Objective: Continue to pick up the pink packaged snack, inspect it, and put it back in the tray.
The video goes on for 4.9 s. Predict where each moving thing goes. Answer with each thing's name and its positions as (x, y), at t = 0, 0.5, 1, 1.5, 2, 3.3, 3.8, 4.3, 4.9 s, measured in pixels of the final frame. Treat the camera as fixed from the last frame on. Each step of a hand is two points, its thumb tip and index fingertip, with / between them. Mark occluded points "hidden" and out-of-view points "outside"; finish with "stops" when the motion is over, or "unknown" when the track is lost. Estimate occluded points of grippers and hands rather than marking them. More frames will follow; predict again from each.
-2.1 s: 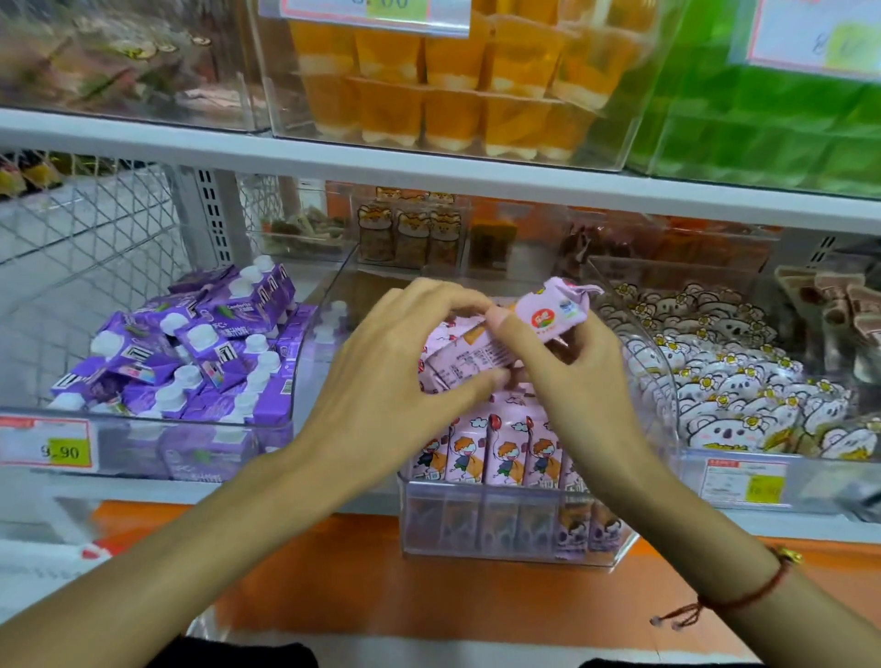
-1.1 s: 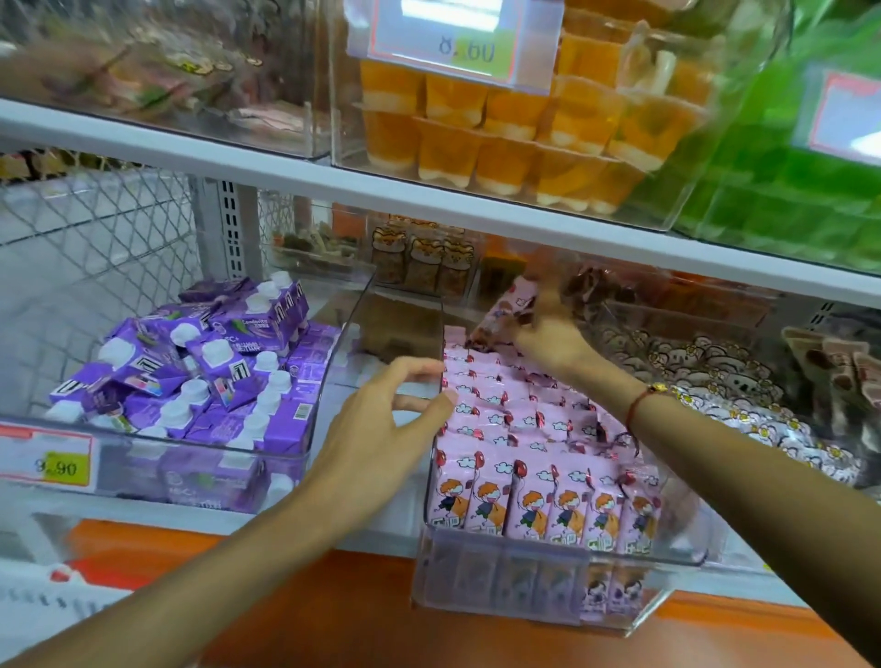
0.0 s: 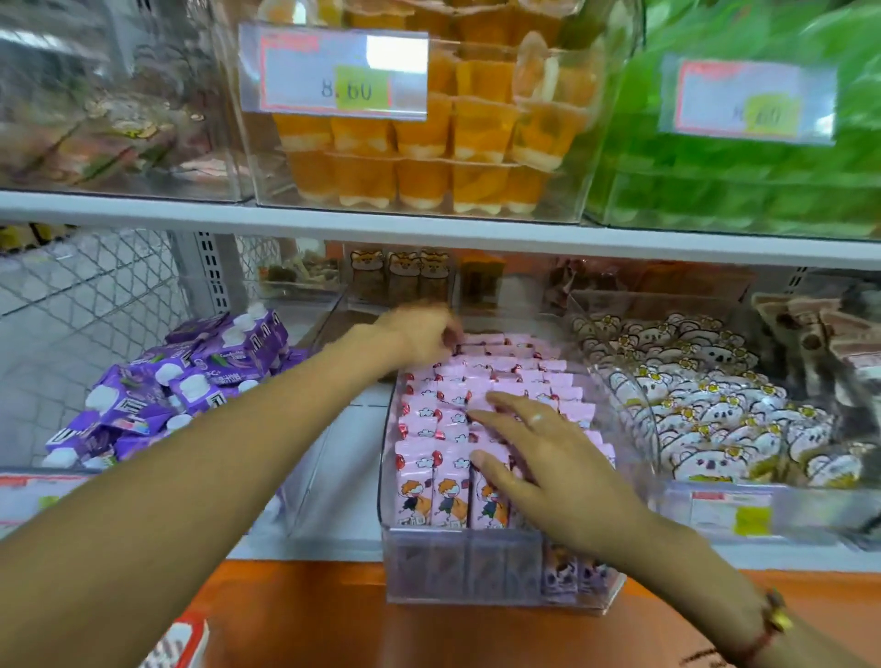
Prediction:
pink cartoon snack packet: hidden (447, 321) (429, 381) (500, 400) (500, 395) (504, 380) (515, 389) (523, 354) (457, 328)
left hand: (450, 346)/(463, 337) (450, 287)/(449, 297) (399, 326)/(405, 324) (467, 411)/(467, 375) (493, 423)/(492, 375) (482, 411)/(500, 349) (512, 405)/(509, 380) (453, 399)/(428, 331) (416, 410)/(407, 376)
right hand: (472, 449)/(462, 399) (473, 448)/(462, 400) (502, 378)/(477, 360) (499, 384)/(498, 388) (509, 388)/(483, 366) (502, 426)/(504, 364) (536, 395)/(533, 375) (522, 357)/(530, 341) (451, 349)/(448, 309)

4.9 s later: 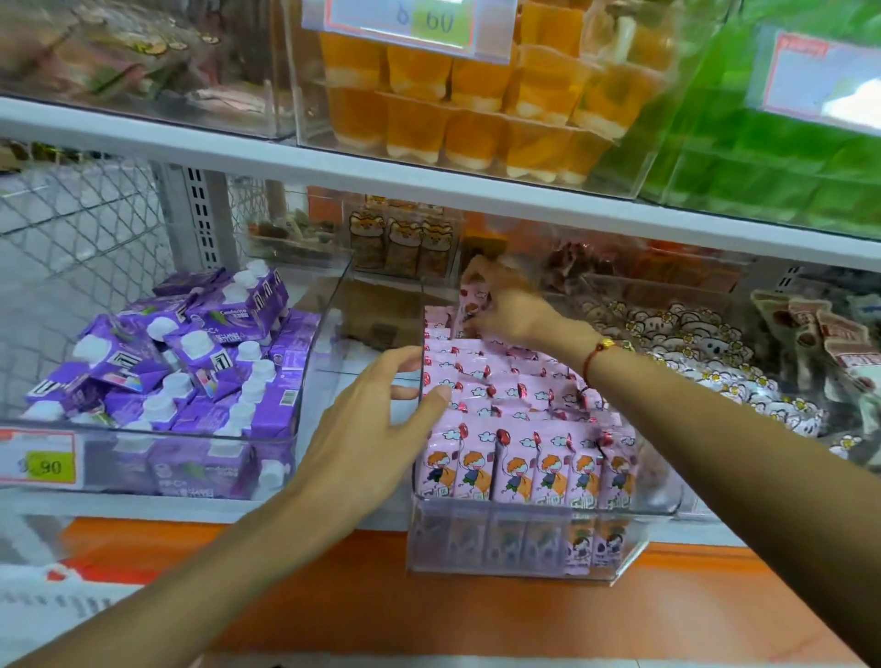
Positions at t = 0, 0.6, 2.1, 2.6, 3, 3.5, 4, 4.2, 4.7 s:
pink cartoon snack packet: hidden hidden (497, 375) (549, 367) (542, 361) (541, 371) (546, 346) (550, 351) (538, 346)
left hand: (448, 383)/(436, 348) (438, 372)/(432, 337) (472, 309)/(474, 317) (539, 374)/(528, 323) (562, 403)/(544, 347) (561, 408)/(542, 346) (553, 380)/(550, 322) (530, 374)/(539, 333) (555, 358)/(531, 302)
right hand: (465, 324)/(464, 284) (468, 312)/(460, 307) (544, 361)/(501, 354) (549, 354)/(530, 364) (548, 351)/(535, 361) (554, 360)/(550, 342) (546, 366)/(565, 309) (539, 391)/(563, 337) (562, 356)/(554, 308)

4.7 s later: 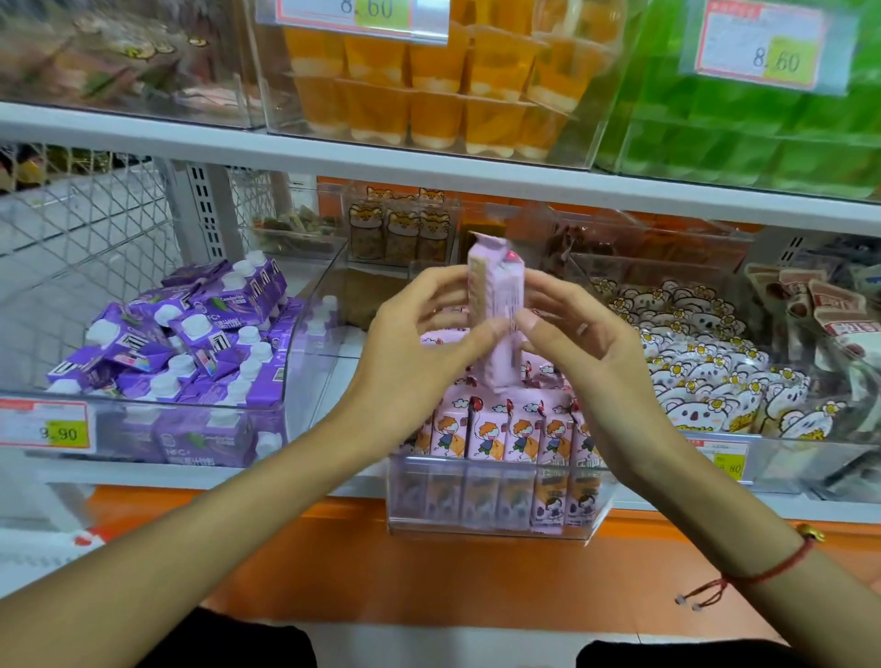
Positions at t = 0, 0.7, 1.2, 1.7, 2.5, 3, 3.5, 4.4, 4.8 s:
pink cartoon snack packet: (496, 310) (478, 285) (506, 313) (469, 282) hidden hidden hidden hidden hidden
pink cartoon snack packet: hidden hidden hidden hidden hidden hidden (436, 281) (503, 340) (508, 332)
left hand: (509, 320)/(491, 271) (487, 292)/(490, 261) (490, 341)/(489, 295) (403, 348)/(402, 328) (412, 338)/(396, 309) (450, 329)/(450, 325) (416, 237)/(418, 232) (522, 377)/(504, 324) (500, 348)/(499, 304)
right hand: (515, 317)/(511, 274) (486, 348)/(499, 298) (496, 335)/(512, 282) (473, 280)/(493, 246) (445, 315)/(442, 305) (481, 389)/(471, 351) (486, 388)/(473, 351) (506, 324)/(503, 331) (522, 327)/(500, 306)

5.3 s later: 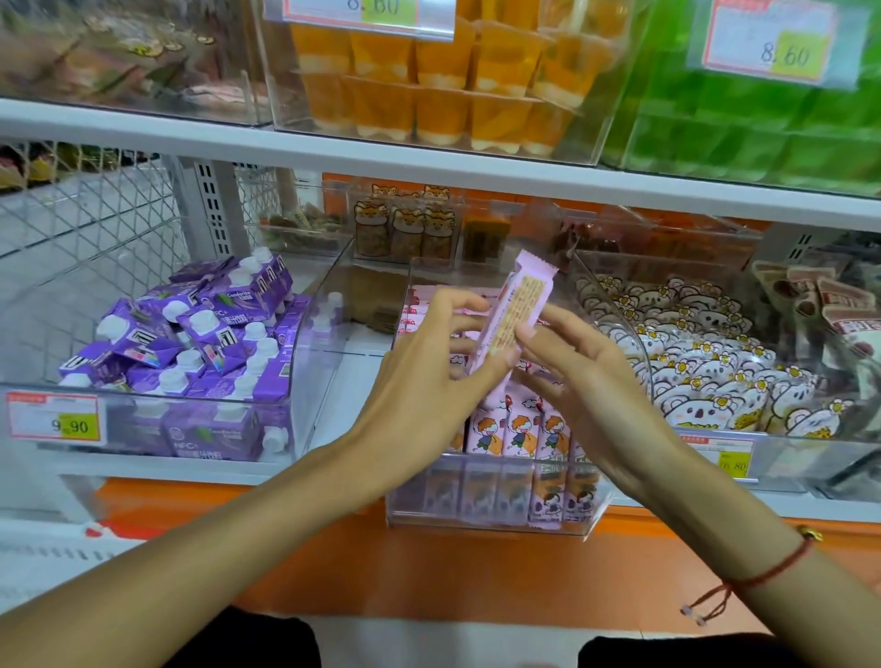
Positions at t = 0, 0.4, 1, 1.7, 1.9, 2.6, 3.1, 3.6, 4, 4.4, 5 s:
pink cartoon snack packet: (512, 321) (510, 311) (502, 321) (489, 333) (489, 326) (444, 275) (443, 301) (451, 329) hidden hidden hidden
pink cartoon snack packet: hidden hidden hidden hidden hidden hidden hidden hidden hidden (456, 317) (476, 320)
left hand: (518, 347)/(497, 305) (520, 350)/(507, 298) (475, 335)/(490, 281) (482, 297)/(466, 301) (480, 298)/(465, 294) (441, 265)/(429, 239) (451, 308)/(453, 281) (463, 314)/(470, 299) (466, 340)/(467, 336) (464, 277)/(465, 280) (456, 271)/(465, 264)
right hand: (515, 329)/(503, 299) (526, 320)/(526, 277) (510, 350)/(517, 297) (511, 326)/(488, 332) (507, 328)/(487, 319) (485, 366)/(494, 298) (477, 386)/(476, 350) (480, 387)/(476, 349) (477, 387)/(475, 351) (479, 388)/(475, 353) (467, 342)/(462, 305)

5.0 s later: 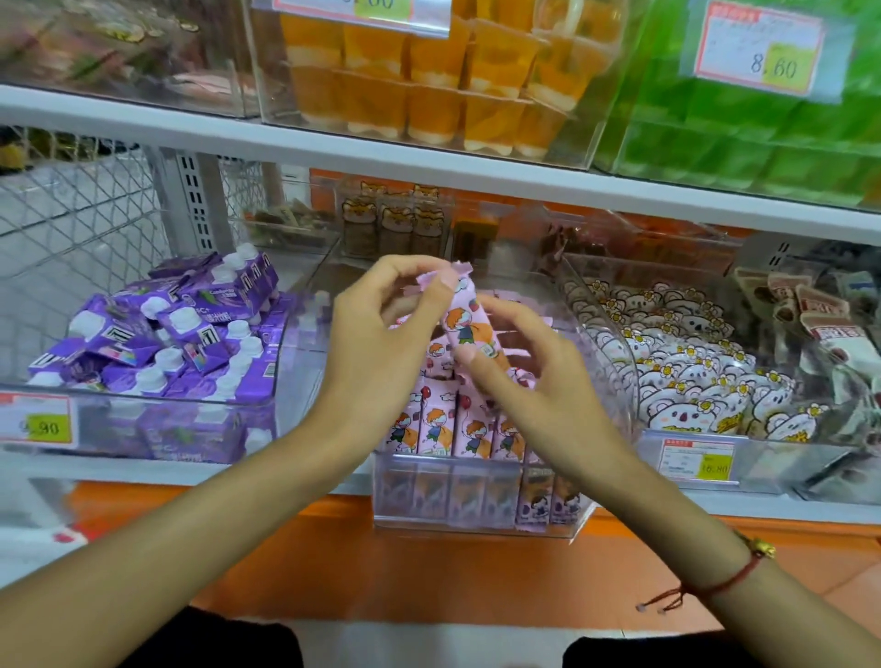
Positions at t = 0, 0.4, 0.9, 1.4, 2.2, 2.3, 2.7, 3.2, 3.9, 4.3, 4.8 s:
pink cartoon snack packet: (467, 322) (501, 330) (505, 330) (496, 325) (492, 332) (493, 336) (476, 297) (489, 302) (404, 287) (437, 304) (436, 308)
left hand: (448, 273)/(456, 266) (511, 374)/(492, 318) (505, 361)/(497, 310) (498, 330)/(500, 284) (491, 309)/(481, 289) (491, 310)/(478, 292) (484, 310)/(465, 290) (479, 295)/(464, 243) (401, 278)/(379, 236) (451, 297)/(440, 254) (445, 301)/(435, 267)
right hand: (457, 345)/(453, 307) (486, 329)/(485, 322) (509, 330)/(512, 305) (513, 325)/(501, 294) (512, 333)/(498, 298) (508, 331)/(499, 305) (480, 357)/(502, 302) (528, 324)/(498, 306) (418, 394)/(431, 351) (430, 422)/(434, 361) (434, 421)/(437, 364)

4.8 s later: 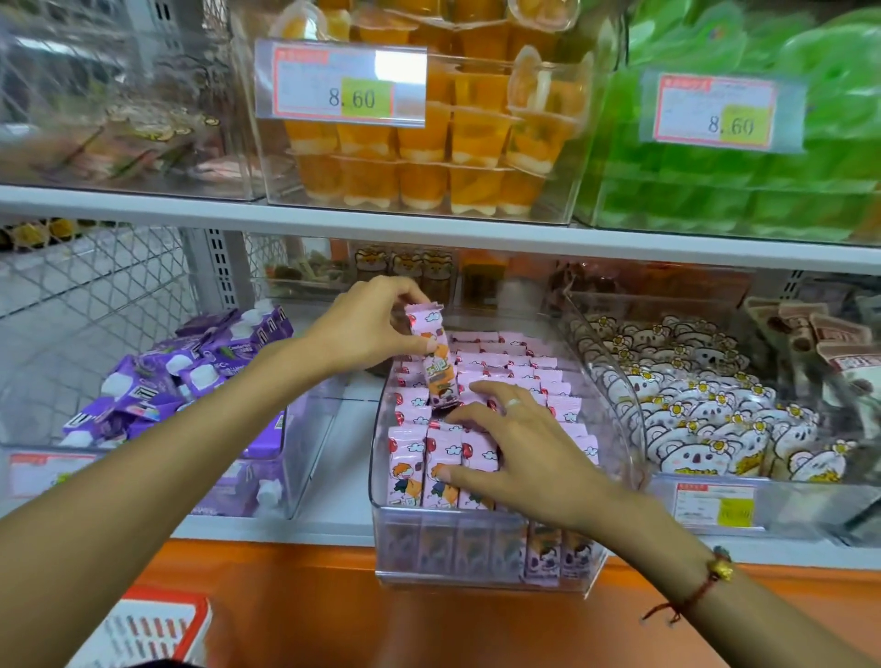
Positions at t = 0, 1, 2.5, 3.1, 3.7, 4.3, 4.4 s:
pink cartoon snack packet: (435, 357) (442, 414) hidden hidden hidden hidden hidden
pink cartoon snack packet: (442, 479) (442, 479) (469, 374) (466, 372) (467, 370) (461, 358) (451, 352)
left hand: (443, 350)/(434, 317) (460, 416)/(453, 409) (497, 408)/(467, 350) (495, 394)/(465, 342) (473, 396)/(463, 338) (463, 362)/(467, 326) (448, 342)/(459, 329)
right hand: (435, 470)/(439, 411) (448, 464)/(463, 404) (470, 361)/(472, 350) (477, 360)/(481, 345) (473, 399)/(482, 345) (478, 372)/(479, 320) (472, 365)/(468, 333)

